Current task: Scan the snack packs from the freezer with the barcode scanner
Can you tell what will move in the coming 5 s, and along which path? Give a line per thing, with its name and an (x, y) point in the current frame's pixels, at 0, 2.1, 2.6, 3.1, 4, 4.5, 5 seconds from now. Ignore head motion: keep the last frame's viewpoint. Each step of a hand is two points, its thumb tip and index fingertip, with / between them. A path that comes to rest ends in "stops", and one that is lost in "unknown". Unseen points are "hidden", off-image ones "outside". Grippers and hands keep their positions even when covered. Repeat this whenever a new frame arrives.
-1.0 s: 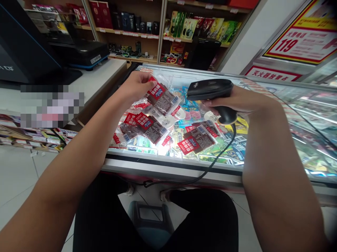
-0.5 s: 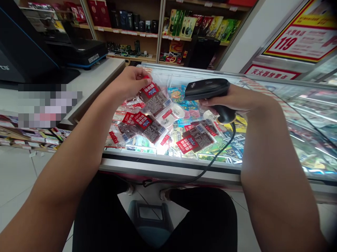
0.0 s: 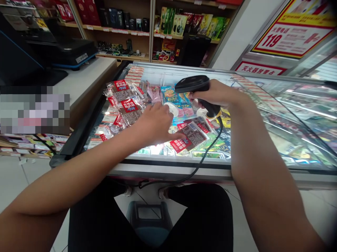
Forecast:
black and yellow barcode scanner: hidden hidden hidden (200, 91) (194, 97) (175, 101) (176, 103)
red-labelled clear snack pack: (189, 138) (148, 133) (133, 119) stops
red-labelled clear snack pack: (199, 124) (199, 124) (199, 124) (156, 107) (144, 105) (145, 109) (145, 109)
left hand: (180, 132)/(167, 121) (167, 124)/(165, 120) (182, 136)/(175, 124) (145, 84)/(148, 85) (133, 84)/(137, 85) (137, 94)/(138, 92) (154, 79)/(142, 35)

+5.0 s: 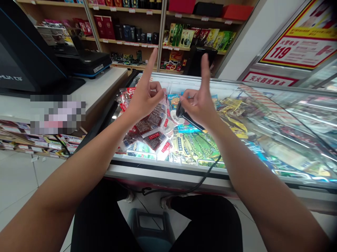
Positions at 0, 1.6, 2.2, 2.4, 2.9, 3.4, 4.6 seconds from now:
black and yellow barcode scanner: (184, 113) (183, 103) (156, 88) (156, 86) (163, 93) (168, 99) (161, 92)
red-labelled clear snack pack: (156, 117) (156, 117) (163, 117) (165, 117) (179, 94) (193, 86) hidden
left hand: (166, 91)/(157, 54) (170, 95)/(166, 104) (156, 73)/(162, 88) (152, 70)/(164, 84) (164, 77)/(171, 94) (175, 85)/(169, 106) (164, 78)/(167, 95)
right hand: (177, 98)/(200, 61) (177, 114)/(184, 113) (167, 99)/(164, 100) (157, 122)/(161, 111) (183, 98)/(186, 100) (193, 97)/(196, 97) (168, 106)/(169, 108)

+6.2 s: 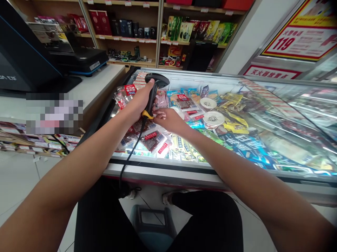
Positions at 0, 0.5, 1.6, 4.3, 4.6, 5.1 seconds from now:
black and yellow barcode scanner: (153, 90) (159, 88) (120, 68) (151, 86) (157, 91) (161, 93)
red-labelled clear snack pack: (153, 141) (153, 141) (145, 138) hidden hidden hidden
red-labelled clear snack pack: (149, 126) (174, 98) (184, 103) hidden hidden hidden
red-labelled clear snack pack: hidden hidden hidden (177, 111) (190, 92) (194, 89)
left hand: (154, 76)/(159, 91) (156, 71)/(167, 91) (114, 51)/(131, 71) (154, 74)/(151, 93) (157, 75)/(162, 93) (163, 77)/(166, 101)
right hand: (151, 120)/(149, 117) (186, 94)/(187, 92) (135, 145)/(137, 116) (175, 98)/(181, 103) (200, 81)/(201, 85) (200, 80)/(203, 88)

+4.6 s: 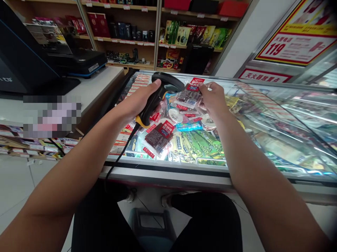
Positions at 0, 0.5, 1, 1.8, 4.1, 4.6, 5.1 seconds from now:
black and yellow barcode scanner: (158, 94) (161, 97) (150, 88) (154, 91) (147, 88) (148, 90) (143, 88)
red-labelled clear snack pack: (190, 95) (193, 93) (186, 105) hidden hidden hidden hidden
red-labelled clear snack pack: (160, 138) (160, 138) (162, 142) (188, 100) hidden hidden hidden
left hand: (158, 79)/(163, 96) (163, 80)/(167, 104) (149, 71)/(157, 92) (151, 75)/(163, 90) (145, 72)/(158, 84) (144, 77)/(155, 85) (140, 75)/(149, 79)
right hand: (199, 84)/(199, 88) (199, 83)/(202, 91) (171, 150)/(158, 128) (184, 100)/(188, 99) unknown

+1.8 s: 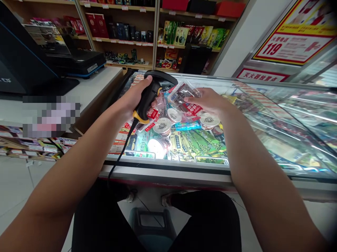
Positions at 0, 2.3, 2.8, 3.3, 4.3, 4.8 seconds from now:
black and yellow barcode scanner: (152, 90) (145, 87) (146, 89) (141, 88) (141, 89) (138, 88)
red-labelled clear snack pack: (186, 99) hidden hidden hidden (187, 90) (194, 143)
left hand: (149, 75)/(161, 89) (143, 71)/(156, 83) (142, 77)/(153, 85) (138, 75)/(147, 78) (137, 75)/(150, 80) (132, 74)/(144, 81)

